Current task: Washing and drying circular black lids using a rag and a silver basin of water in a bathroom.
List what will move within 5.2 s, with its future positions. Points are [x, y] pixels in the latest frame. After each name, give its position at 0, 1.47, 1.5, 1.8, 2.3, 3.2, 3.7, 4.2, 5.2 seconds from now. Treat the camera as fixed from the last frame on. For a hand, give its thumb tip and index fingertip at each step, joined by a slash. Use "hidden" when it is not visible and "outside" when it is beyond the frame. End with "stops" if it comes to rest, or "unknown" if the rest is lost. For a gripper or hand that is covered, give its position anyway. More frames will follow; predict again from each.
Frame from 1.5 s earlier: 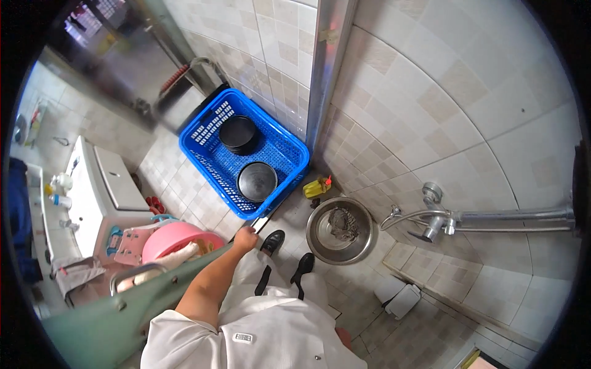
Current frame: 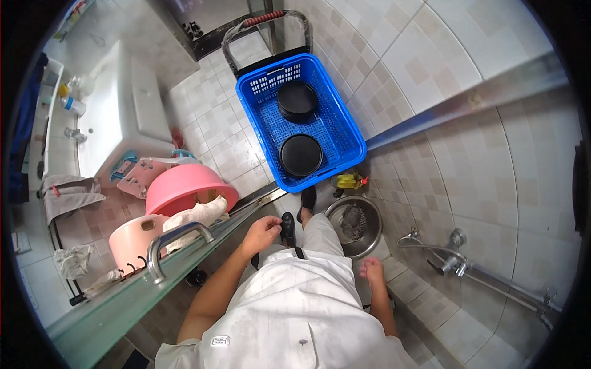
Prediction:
left hand: [279, 228]/[279, 222] [211, 180]/[205, 180] [212, 183]/[206, 184] [219, 204]/[214, 206] [219, 188]/[215, 188] [210, 196]/[211, 199] [182, 167]/[184, 169] [170, 160]/[172, 161] [165, 101]/[166, 101]
right hand: [365, 261]/[364, 260] [434, 36]/[453, 17] [439, 36]/[458, 17] [463, 35]/[480, 20] [478, 49]/[504, 44] [473, 52]/[504, 48] [472, 51]/[497, 49] [475, 51]/[492, 38] [284, 37]/[288, 45]

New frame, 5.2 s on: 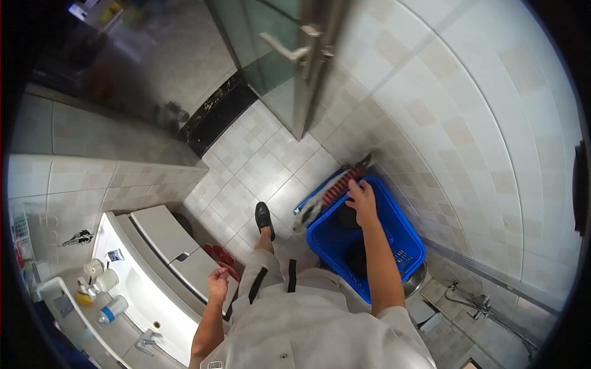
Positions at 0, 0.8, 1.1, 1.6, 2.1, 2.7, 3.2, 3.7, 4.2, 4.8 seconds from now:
blue basket cart with black lids: [360, 240] [362, 233] [367, 230] [364, 240] [338, 233] [306, 208] [305, 191] [277, 158] [265, 142] [253, 122]
left hand: [226, 272]/[226, 270] [184, 188]/[187, 186] [183, 147]/[185, 146] [163, 121]/[165, 122] [164, 97]/[166, 97] [153, 101]/[153, 104] [145, 94]/[147, 96] [131, 91]/[133, 92] [140, 75]/[142, 76] [128, 81]/[129, 82]
right hand: [355, 182]/[355, 181] [349, 194]/[351, 194] [342, 211]/[342, 213] [318, 222]/[319, 224] [278, 217]/[278, 219] [234, 173]/[233, 175] [252, 181]/[251, 186] [214, 136]/[215, 135] [194, 109]/[193, 116] [188, 86]/[187, 87]

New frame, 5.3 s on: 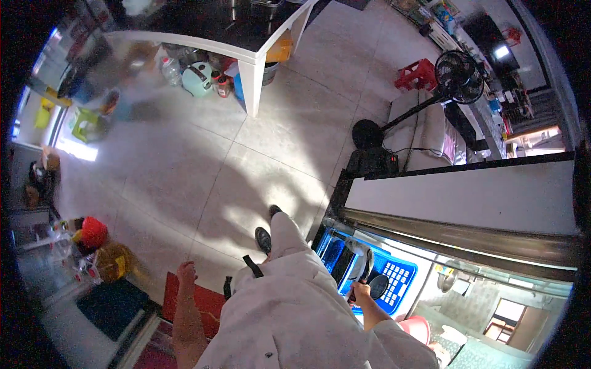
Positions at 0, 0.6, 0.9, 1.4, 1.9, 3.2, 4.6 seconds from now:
blue basket cart with black lids: [374, 275] [350, 272] [344, 268] [339, 267] [349, 269] [304, 252] [223, 204]
left hand: [191, 265]/[192, 263] [154, 216]/[157, 214] [139, 208]/[141, 207] [126, 158]/[125, 160] [148, 134]/[149, 136] [175, 103]/[176, 103] [130, 102]/[131, 102]
right hand: [351, 285]/[354, 286] [317, 286]/[318, 288] [305, 284]/[310, 287] [300, 279]/[304, 279] [288, 270]/[289, 272] [243, 204]/[250, 214] [180, 175]/[182, 176]

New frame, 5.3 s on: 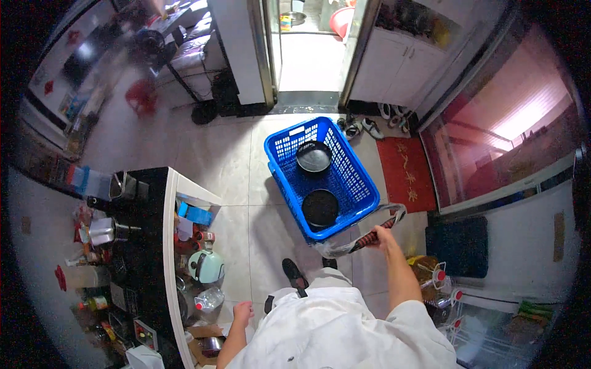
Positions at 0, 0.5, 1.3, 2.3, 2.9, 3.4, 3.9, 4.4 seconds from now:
blue basket cart with black lids: [321, 180] [335, 185] [328, 174] [268, 139] [230, 125] [208, 127] [183, 133] [163, 141]
left hand: [250, 305]/[251, 303] [255, 309]/[256, 309] [276, 310]/[276, 310] [278, 212]/[277, 210] [301, 138]/[295, 135] [268, 125]/[267, 127] [238, 126]/[238, 128] [209, 145]/[209, 147]
right hand: [373, 229]/[373, 230] [407, 219]/[408, 219] [412, 193]/[415, 194] [338, 137]/[342, 136] [292, 113]/[295, 112] [264, 105]/[266, 104] [231, 106]/[234, 108] [212, 103]/[219, 105]

